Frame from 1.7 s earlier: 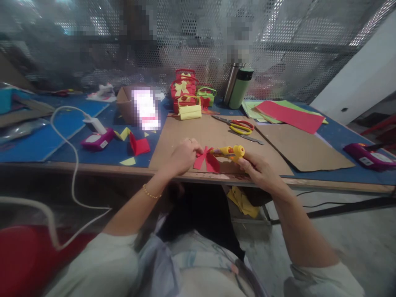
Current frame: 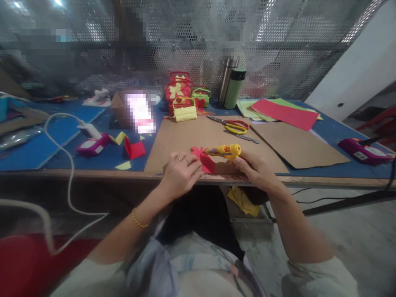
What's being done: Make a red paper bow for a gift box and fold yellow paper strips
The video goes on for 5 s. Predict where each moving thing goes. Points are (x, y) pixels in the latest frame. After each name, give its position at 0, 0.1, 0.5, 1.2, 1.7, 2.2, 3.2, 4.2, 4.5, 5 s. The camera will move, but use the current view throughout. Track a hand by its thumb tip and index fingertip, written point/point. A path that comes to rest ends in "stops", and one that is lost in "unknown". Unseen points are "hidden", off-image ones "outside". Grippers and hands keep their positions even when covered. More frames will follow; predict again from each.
red paper bow: (204, 159) (204, 159) (201, 158) (198, 157) (195, 156) (196, 159) (196, 162) stops
left hand: (202, 170)/(202, 166) (205, 172)/(207, 167) (205, 176)/(209, 170) (200, 167)/(201, 171) (198, 157)/(197, 162) (195, 155)/(193, 160) (197, 150)/(195, 158) (195, 154)/(195, 156) (195, 154)/(195, 156) (195, 154)/(197, 153)

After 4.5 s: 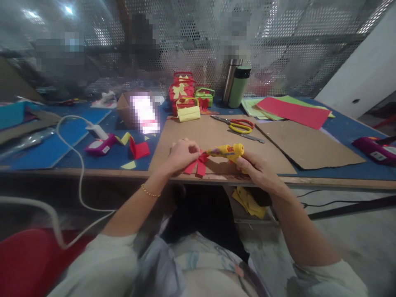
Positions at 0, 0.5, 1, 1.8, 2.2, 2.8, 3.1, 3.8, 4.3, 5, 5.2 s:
yellow glue gun: (231, 151) (227, 154) (226, 152) (222, 152) (223, 151) (222, 153) (219, 152) (219, 151) (217, 151) stops
left hand: (198, 153)/(199, 156) (198, 153)/(200, 153) (194, 150)/(199, 151) (192, 155)/(197, 159) stops
right hand: (235, 158)/(234, 166) (232, 159)/(232, 168) (229, 157)/(233, 166) (227, 158)/(230, 166) (229, 158)/(230, 165) (228, 159)/(231, 167) (225, 159)/(229, 167) (224, 157)/(227, 165) (224, 156)/(231, 165) stops

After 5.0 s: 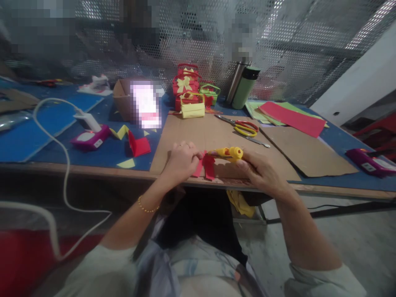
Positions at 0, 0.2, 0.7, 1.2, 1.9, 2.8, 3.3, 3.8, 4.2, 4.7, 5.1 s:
yellow glue gun: (230, 153) (229, 151) (238, 149) (235, 150) (232, 154) (259, 149) (318, 139) (309, 145) (303, 150) stops
right hand: (236, 160)/(244, 170) (234, 158)/(242, 167) (244, 157)/(242, 165) (240, 157)/(233, 163) (238, 162)/(234, 166) (267, 159)/(257, 163) (320, 146)/(313, 140) unknown

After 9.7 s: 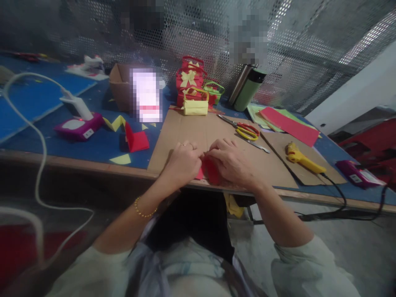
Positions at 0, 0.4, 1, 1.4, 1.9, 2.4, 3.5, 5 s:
red paper bow: (207, 167) (207, 167) (207, 167) (208, 166) (205, 163) (201, 159) (219, 133) (210, 135)
left hand: (195, 158)/(201, 162) (195, 158)/(201, 163) (195, 158)/(201, 162) (196, 157)/(201, 161) (199, 153)/(195, 155) (195, 150)/(194, 145) (222, 131)/(218, 129) unknown
right hand: (212, 155)/(207, 164) (213, 153)/(207, 162) (212, 156)/(207, 163) (214, 149)/(211, 158) (213, 147)/(216, 157) (215, 155)/(208, 155) unknown

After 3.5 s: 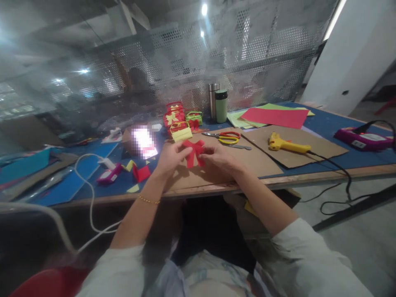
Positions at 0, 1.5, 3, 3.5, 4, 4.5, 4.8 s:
red paper bow: (194, 151) (192, 154) (161, 131) (171, 135) stops
red and yellow scissors: (223, 137) (223, 137) hidden (207, 149) stops

